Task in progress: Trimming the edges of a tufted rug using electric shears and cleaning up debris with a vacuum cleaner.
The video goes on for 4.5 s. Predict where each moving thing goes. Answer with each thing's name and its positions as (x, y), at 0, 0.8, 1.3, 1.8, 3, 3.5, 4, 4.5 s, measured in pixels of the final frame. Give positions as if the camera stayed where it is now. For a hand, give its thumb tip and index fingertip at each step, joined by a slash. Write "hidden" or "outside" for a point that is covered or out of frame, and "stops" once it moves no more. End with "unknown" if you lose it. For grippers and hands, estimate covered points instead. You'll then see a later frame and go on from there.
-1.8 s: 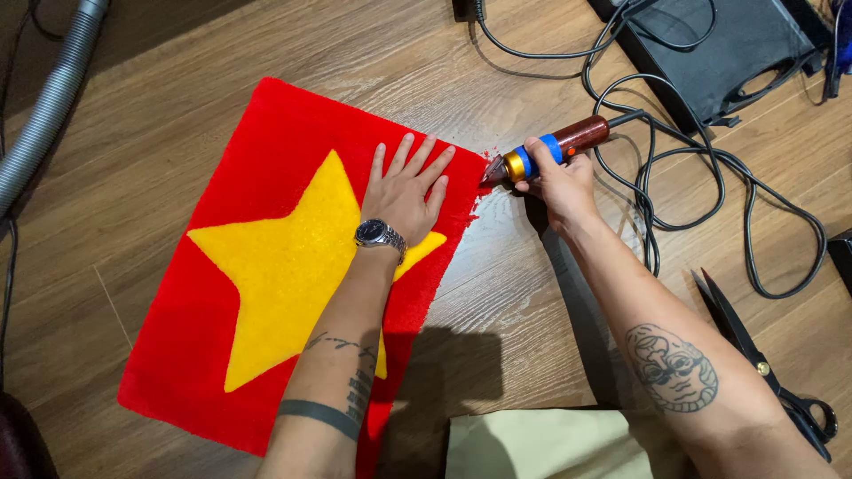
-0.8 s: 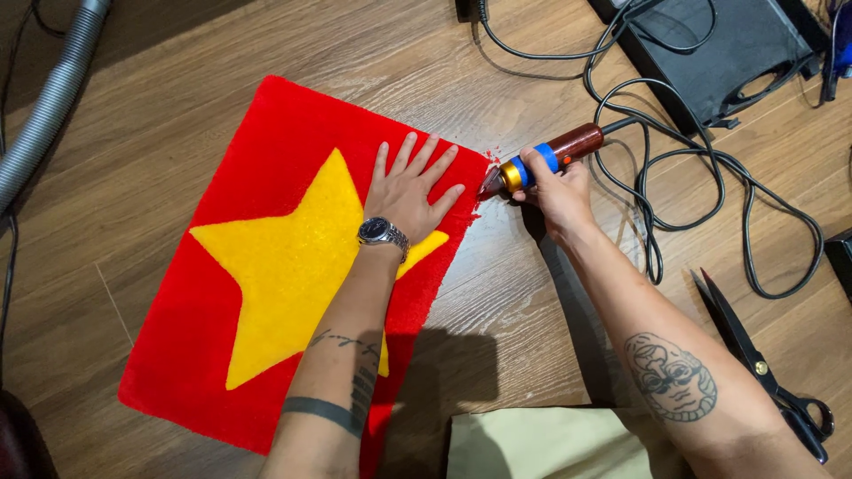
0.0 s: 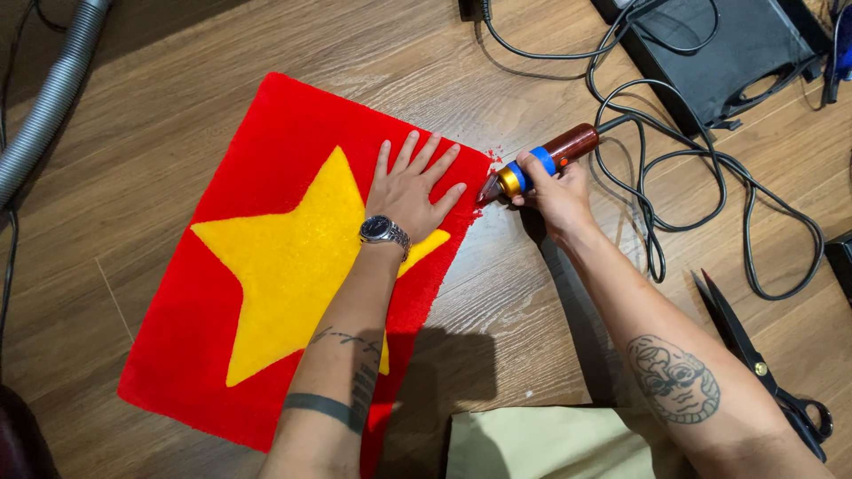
corded maroon electric shears with blue tape: (538, 164) (533, 172) (552, 162) (534, 163) (525, 162) (518, 175) stops
left hand: (460, 187)/(456, 148) (461, 190)/(454, 148) (492, 251)/(469, 176) (435, 206)/(433, 170) (427, 200)/(433, 168) stops
right hand: (522, 149)/(535, 159) (518, 159)/(529, 166) (544, 147)/(551, 157) (518, 149)/(535, 156) (510, 150)/(527, 155) (500, 163)/(517, 169) (512, 161)/(527, 168) (505, 163)/(522, 170)

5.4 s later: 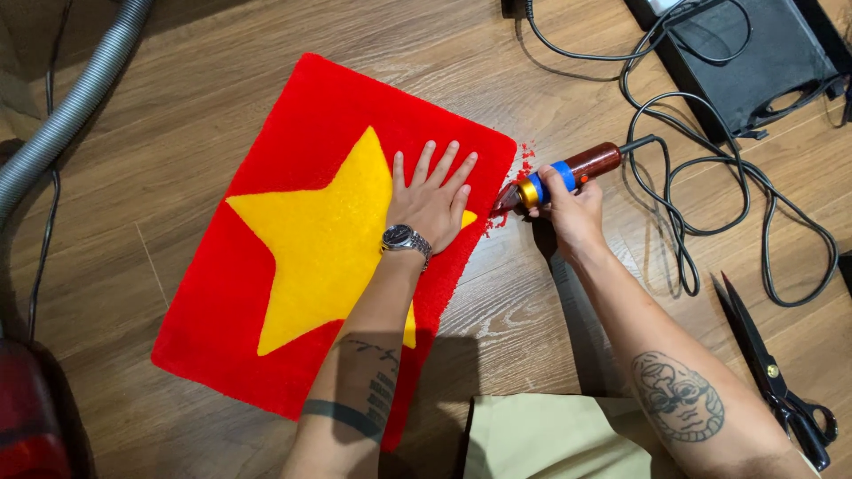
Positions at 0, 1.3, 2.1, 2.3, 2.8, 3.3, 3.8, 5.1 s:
corded maroon electric shears with blue tape: (559, 177) (559, 178) (544, 201) (544, 204) (554, 197) (546, 205) (558, 199) (539, 212)
left hand: (464, 187)/(472, 158) (465, 188)/(473, 156) (464, 187)/(472, 157) (466, 187)/(473, 157) (448, 240)/(449, 204) (449, 234)/(452, 199) stops
right hand: (544, 164)/(558, 173) (548, 170)/(561, 176) (530, 187)/(545, 194) (534, 193)/(547, 199) (540, 186)/(554, 192) (531, 192)/(546, 200) (545, 188)/(559, 195) (522, 201)/(538, 207)

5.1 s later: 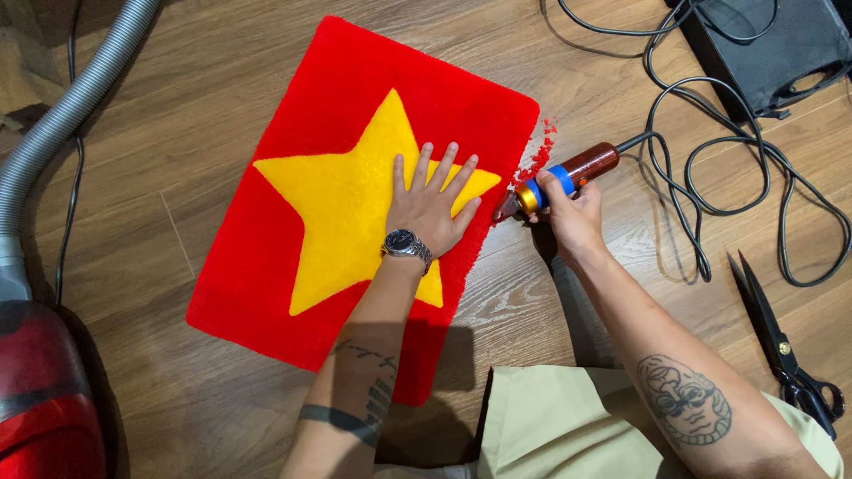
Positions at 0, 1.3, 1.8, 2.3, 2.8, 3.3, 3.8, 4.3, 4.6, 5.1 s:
red tufted rug with yellow star: (366, 208) (366, 208) (345, 209) (339, 216) (337, 204) (334, 201) (338, 191) stops
corded maroon electric shears with blue tape: (558, 181) (518, 236) (584, 216) (590, 212) (589, 207) (563, 172) (503, 158) (496, 160) (494, 167) (496, 185)
left hand: (474, 201)/(471, 164) (470, 202)/(468, 165) (435, 200)/(432, 162) (417, 258)/(409, 210) (412, 225)/(405, 186) (437, 272)/(416, 222) stops
right hand: (542, 169)/(556, 176) (502, 227)/(521, 228) (579, 198)/(586, 209) (587, 191)/(593, 206) (588, 185)/(593, 198) (554, 153)/(565, 161) (488, 146)/(499, 148) (477, 156)/(489, 156) (476, 161)/(487, 160) (479, 180)/(492, 176)

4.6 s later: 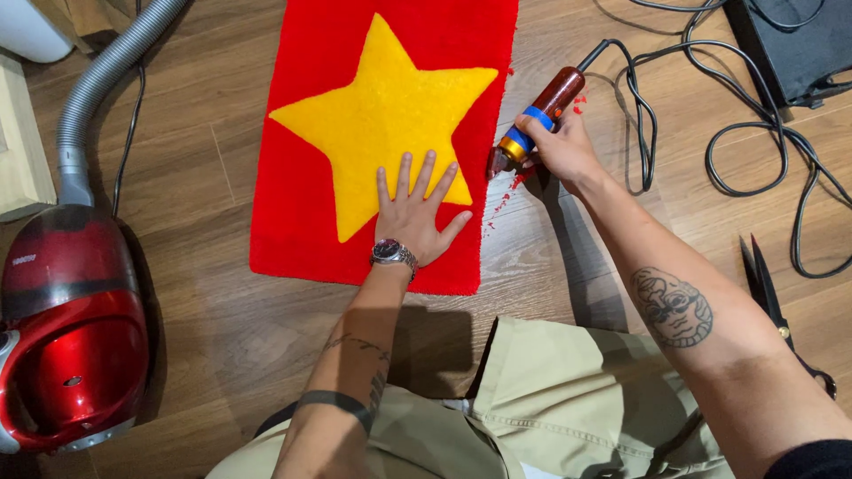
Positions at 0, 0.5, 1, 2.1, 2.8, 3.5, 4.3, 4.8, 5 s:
corded maroon electric shears with blue tape: (535, 122) (535, 141) (537, 151) (531, 181) (535, 187) (530, 209) (552, 204) (532, 185) (527, 183)
right hand: (519, 115)/(529, 116) (519, 134)/(532, 132) (522, 146)/(534, 147) (514, 178)/(526, 177) (518, 180)/(530, 180) (509, 203)/(524, 204) (539, 194)/(549, 199) (514, 178)/(528, 178) (506, 178)/(522, 178)

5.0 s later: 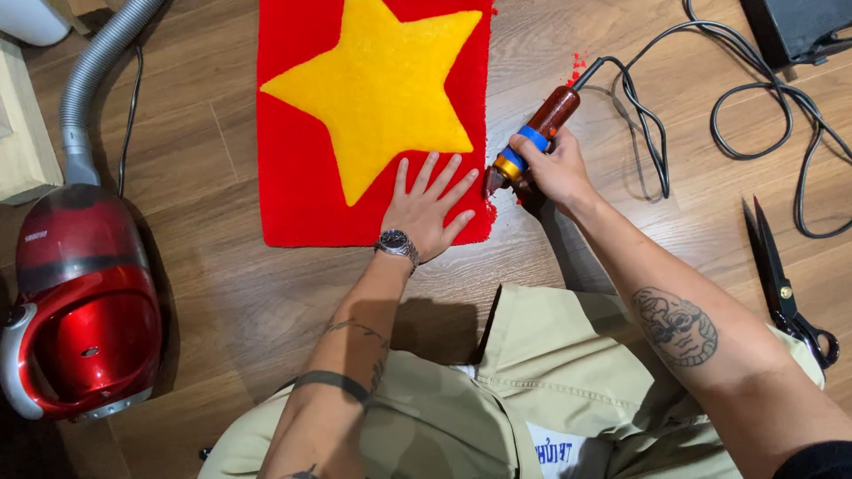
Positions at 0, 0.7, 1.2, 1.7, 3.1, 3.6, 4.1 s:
corded maroon electric shears with blue tape: (532, 140) (527, 160) (529, 153) (530, 164) (545, 152) (536, 146) (534, 135)
right hand: (511, 135)/(527, 135) (506, 150)/(522, 151) (508, 145)/(525, 146) (509, 155)/(526, 156) (528, 144)/(542, 149) (518, 135)/(535, 140) (516, 124)/(533, 129)

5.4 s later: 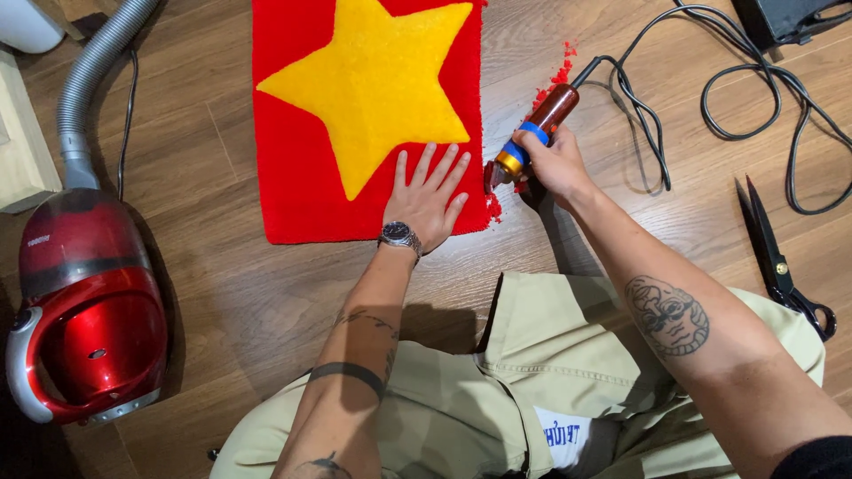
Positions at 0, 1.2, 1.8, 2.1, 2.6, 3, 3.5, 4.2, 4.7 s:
red tufted rug with yellow star: (369, 84) (369, 84) (369, 84) (369, 84) (369, 84) (368, 84) (349, 93) stops
corded maroon electric shears with blue tape: (531, 137) (530, 168) (532, 173) (544, 163) (542, 179) (566, 174) (555, 152) (538, 124) (519, 107)
right hand: (515, 129)/(526, 129) (511, 162)/(525, 162) (514, 162)/(528, 165) (528, 154)/(543, 158) (528, 171)/(543, 175) (558, 161)/(568, 173) (547, 138)/(557, 148) (519, 111)/(543, 119) (498, 101)/(524, 97)

